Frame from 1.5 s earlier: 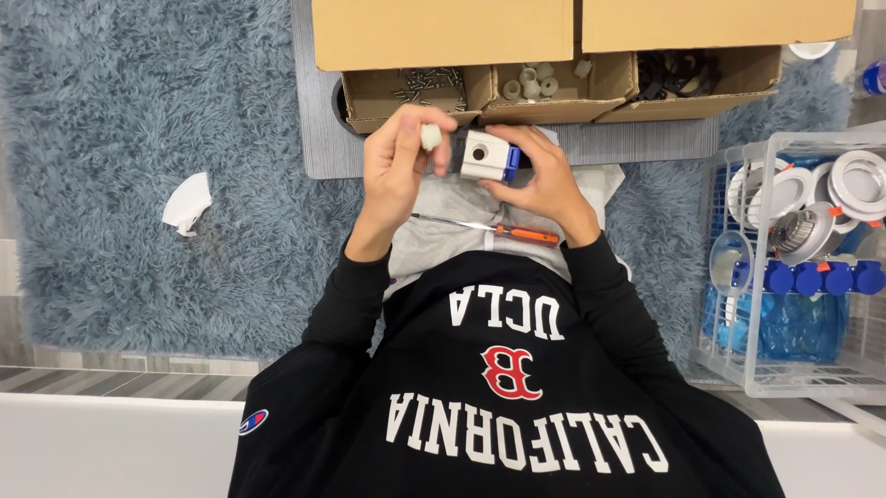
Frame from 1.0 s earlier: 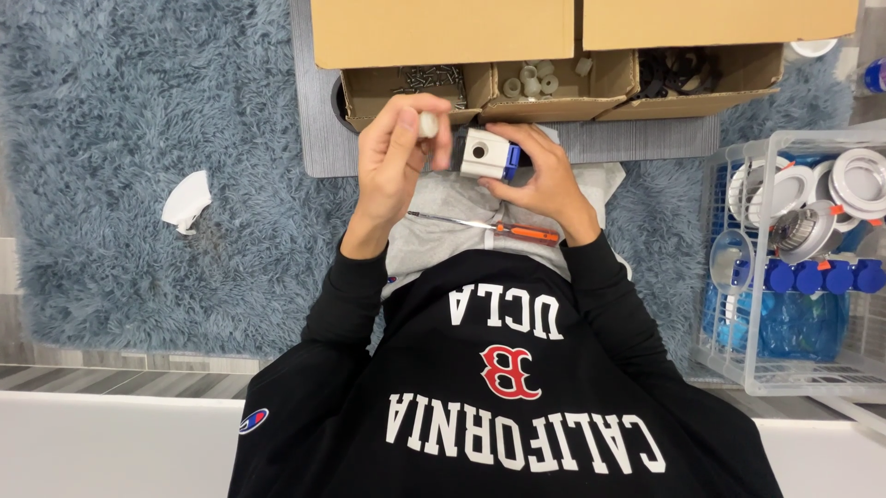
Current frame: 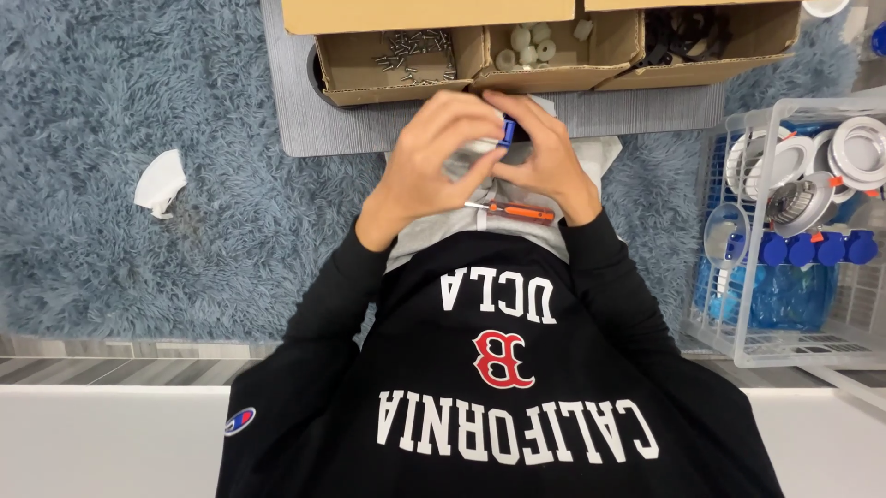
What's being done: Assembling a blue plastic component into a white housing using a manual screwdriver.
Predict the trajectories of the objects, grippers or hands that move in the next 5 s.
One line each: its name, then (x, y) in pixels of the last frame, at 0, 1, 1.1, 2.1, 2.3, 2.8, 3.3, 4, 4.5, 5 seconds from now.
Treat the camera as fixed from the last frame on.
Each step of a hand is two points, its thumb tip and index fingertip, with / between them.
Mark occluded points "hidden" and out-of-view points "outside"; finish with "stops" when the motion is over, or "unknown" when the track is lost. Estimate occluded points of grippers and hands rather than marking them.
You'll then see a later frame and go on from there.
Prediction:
orange-handled screwdriver: (490, 208) (576, 199) (617, 193) (613, 172) (614, 171) (607, 172) (604, 171) (603, 171) (605, 167) (609, 159)
right hand: (489, 162)/(492, 100) (612, 211)/(612, 184) (656, 207)/(658, 182) (673, 164)/(654, 170) (659, 184)/(664, 166) (656, 165)/(649, 164) (657, 161)/(644, 153) (650, 163)/(650, 157) (661, 151)/(647, 145) (651, 171)/(662, 148)

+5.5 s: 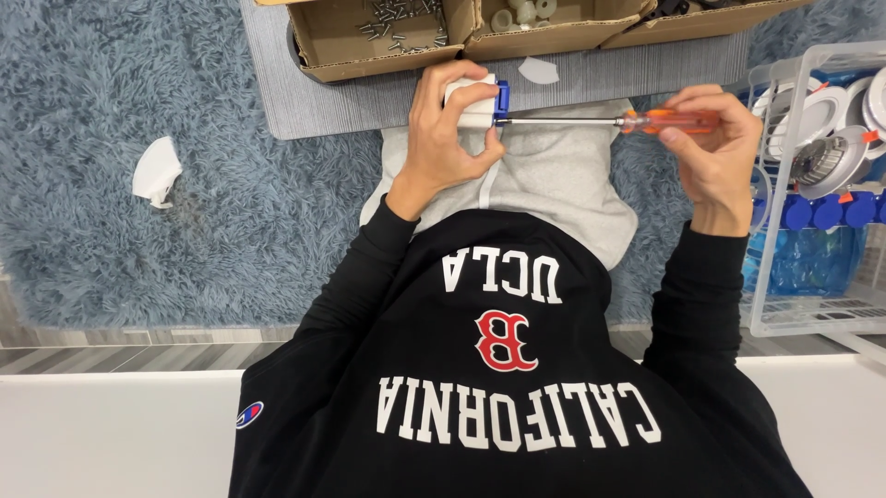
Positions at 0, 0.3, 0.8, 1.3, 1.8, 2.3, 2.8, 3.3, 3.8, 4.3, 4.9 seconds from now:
orange-handled screwdriver: (619, 122) (613, 126) (616, 125) (619, 124) (623, 120) (627, 120) (631, 121) (641, 123) (656, 111) (654, 106) (642, 127)
left hand: (494, 128)/(494, 89) (493, 127)/(494, 88) (495, 126)/(495, 87) (496, 127)/(496, 88) (495, 125)/(493, 86) (495, 124)/(498, 79) (496, 125)/(498, 79) (503, 117)/(499, 79) (450, 56)/(461, 45) (496, 132)/(494, 68) (475, 126)/(492, 95)
right hand: (662, 135)/(683, 109) (667, 107)/(663, 102) (681, 99)/(665, 103) (678, 106)/(668, 98) (673, 130)/(681, 102) (661, 142)/(686, 105) (680, 137)/(690, 104) (693, 136)/(700, 117) (721, 129)/(724, 110) (710, 138)/(729, 109) (714, 121)/(720, 118)

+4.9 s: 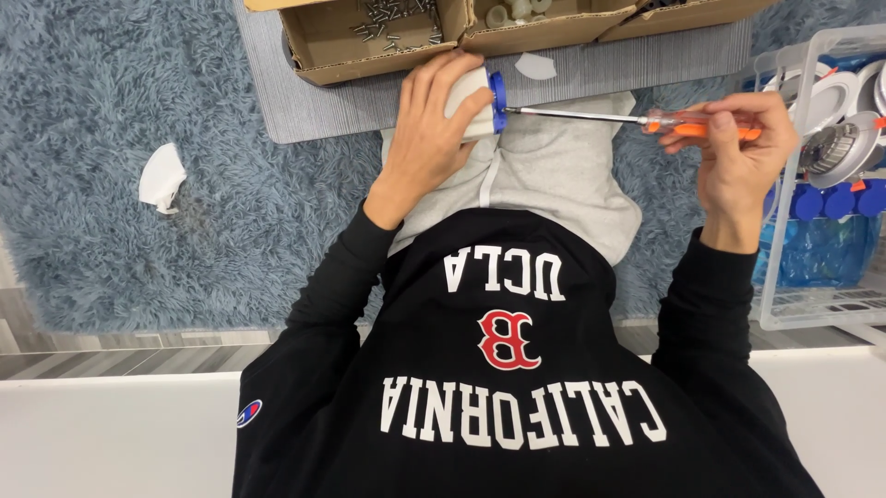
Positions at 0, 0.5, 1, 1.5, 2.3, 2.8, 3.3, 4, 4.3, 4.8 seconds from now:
orange-handled screwdriver: (642, 120) (629, 123) (621, 123) (619, 126) (617, 120) (617, 121) (615, 119) (620, 118) (627, 116) (628, 119)
left hand: (474, 125)/(488, 93) (488, 131)/(497, 85) (503, 130)/(499, 85) (495, 128)/(500, 87) stops
right hand: (715, 112)/(721, 108) (701, 111)/(700, 108) (670, 131)/(684, 112) (675, 109)/(668, 113) (667, 118)/(675, 104) (675, 95)/(665, 99) (676, 92)/(659, 94) (676, 103)/(674, 97) (673, 131)/(690, 113) (683, 121)/(688, 106)

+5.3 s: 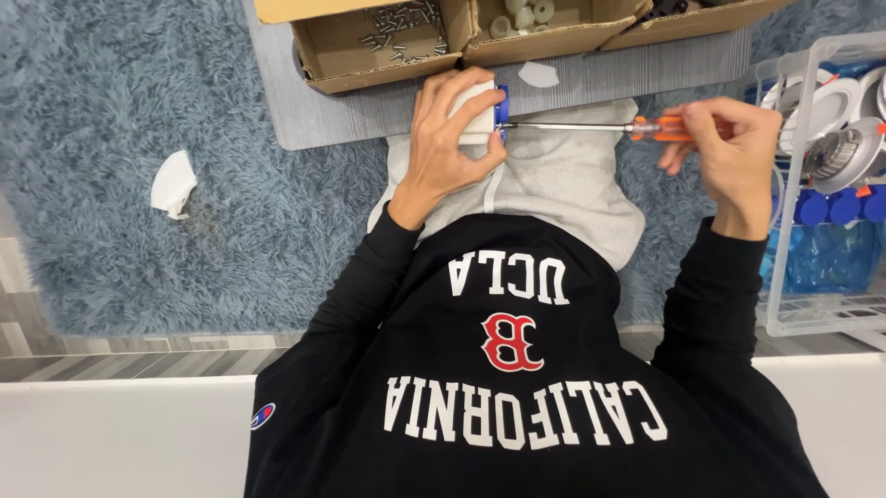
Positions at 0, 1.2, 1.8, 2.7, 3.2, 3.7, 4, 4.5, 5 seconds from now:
orange-handled screwdriver: (626, 127) (654, 117) (654, 114) (647, 136) (645, 136) (638, 145) (638, 135) stops
left hand: (497, 134)/(503, 96) (488, 100)/(495, 87) (500, 135)/(492, 86) (492, 124)/(502, 113) (512, 140)/(510, 117) (507, 140)/(515, 120) stops
right hand: (683, 108)/(668, 111) (703, 136)/(717, 120) (710, 134)/(725, 109) (719, 133)/(734, 121) (716, 131)/(730, 120) (697, 130)/(697, 126) (685, 148)/(707, 126) (685, 144)/(688, 119) (683, 152)/(699, 129)

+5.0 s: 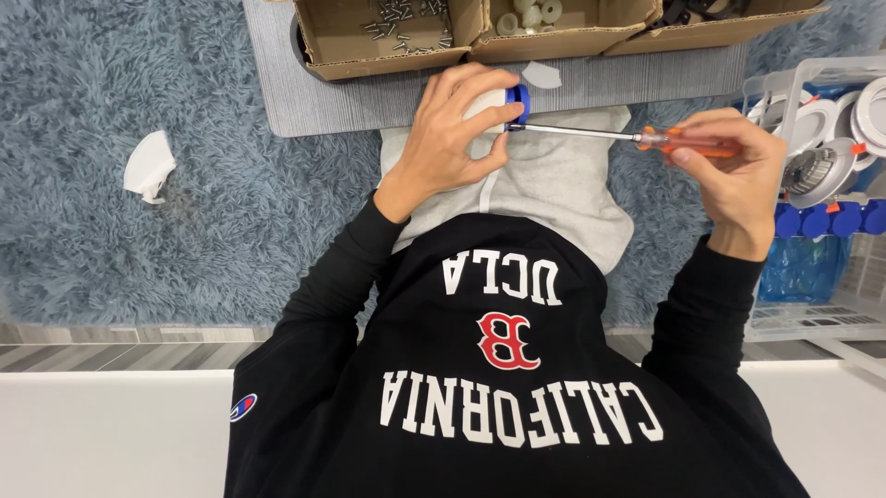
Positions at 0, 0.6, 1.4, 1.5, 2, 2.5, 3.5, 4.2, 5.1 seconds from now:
orange-handled screwdriver: (634, 138) (628, 140) (629, 133) (630, 131) (631, 135) (630, 141) (628, 141) (645, 137) (668, 111)
left hand: (504, 134)/(521, 111) (503, 134)/(515, 114) (504, 130)/(517, 114) (504, 131)/(518, 114) (504, 130)/(519, 114) (505, 130)/(522, 112) (507, 131)/(521, 113) (514, 121)/(518, 108) (461, 65)/(468, 46)
right hand: (675, 157)/(692, 135) (678, 149)/(692, 132) (681, 142)/(699, 123) (682, 141)/(692, 118) (685, 136)/(698, 123) (689, 122)/(679, 125) (685, 128)/(670, 121) (690, 154)/(708, 140) (724, 150)/(733, 120)

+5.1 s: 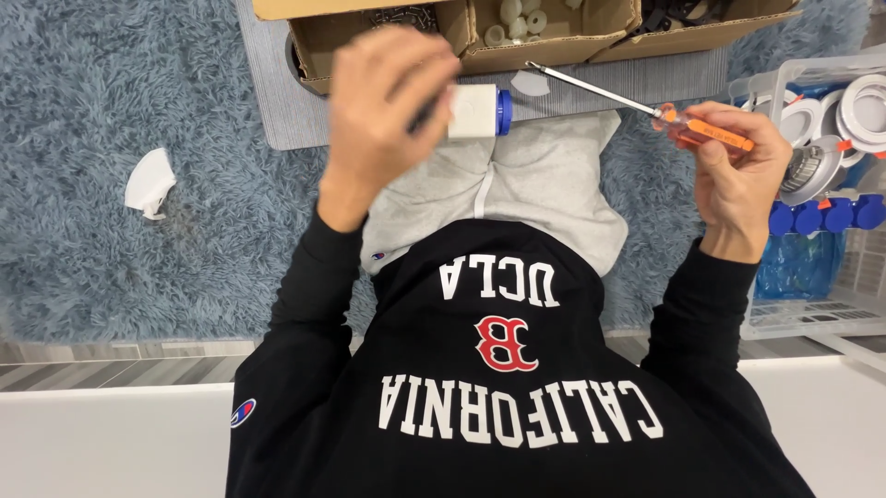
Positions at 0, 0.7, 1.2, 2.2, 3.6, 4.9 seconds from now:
orange-handled screwdriver: (653, 113) (649, 132) (642, 141) (627, 138) (616, 140) (618, 137)
left hand: (448, 77)/(453, 58) (490, 137)/(494, 77) (481, 139)/(501, 116) (506, 136)/(511, 107) stops
right hand: (710, 149)/(717, 119) (726, 131)/(733, 122) (716, 140)/(723, 130) (698, 125)/(686, 128) (673, 130)/(658, 121) (679, 114)/(659, 122)

